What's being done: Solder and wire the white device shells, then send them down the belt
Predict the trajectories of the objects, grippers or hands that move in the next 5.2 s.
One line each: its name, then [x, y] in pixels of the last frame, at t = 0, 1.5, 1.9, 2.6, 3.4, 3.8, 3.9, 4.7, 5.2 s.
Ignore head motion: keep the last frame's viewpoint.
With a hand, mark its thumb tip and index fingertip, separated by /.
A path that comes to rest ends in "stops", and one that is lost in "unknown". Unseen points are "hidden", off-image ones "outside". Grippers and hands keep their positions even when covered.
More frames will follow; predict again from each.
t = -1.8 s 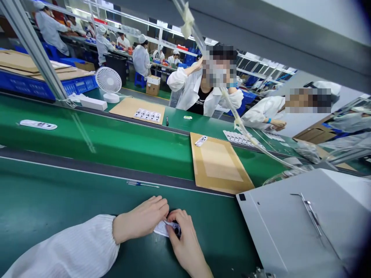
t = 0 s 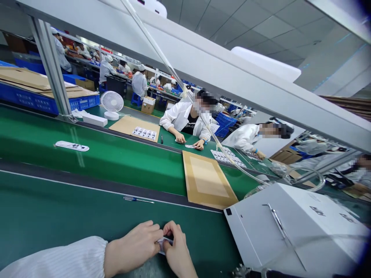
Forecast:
white oblong device shell: [163, 245] [162, 246] [164, 247] [165, 246] [190, 186] [200, 165] stops
white oblong device shell: [72, 146] [72, 146] [72, 146] [72, 146] [72, 146] [103, 173] [114, 182] [180, 239] [171, 241]
left hand: [157, 244]/[155, 250] [156, 238]/[162, 244] [153, 238]/[158, 243] [151, 239]/[155, 238] [183, 183]/[180, 182] unknown
right hand: [161, 234]/[162, 236] [158, 238]/[161, 245] [159, 241]/[160, 246] [155, 236]/[159, 242] unknown

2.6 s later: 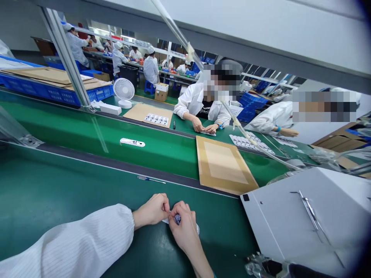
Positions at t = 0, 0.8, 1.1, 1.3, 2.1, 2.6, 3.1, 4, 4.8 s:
white oblong device shell: [177, 222] [204, 171] [215, 151] stops
white oblong device shell: [133, 142] [133, 142] [143, 157] [148, 164] [185, 216] [178, 217] [177, 217] [177, 214] [175, 214]
left hand: [162, 213]/[166, 213] [195, 167]/[192, 166] unknown

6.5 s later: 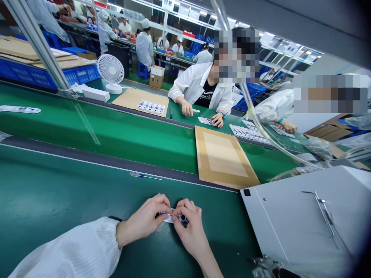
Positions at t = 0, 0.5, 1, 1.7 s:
left hand: [168, 212]/[175, 218] [168, 213]/[172, 220] [166, 213]/[170, 218] [162, 212]/[168, 215]

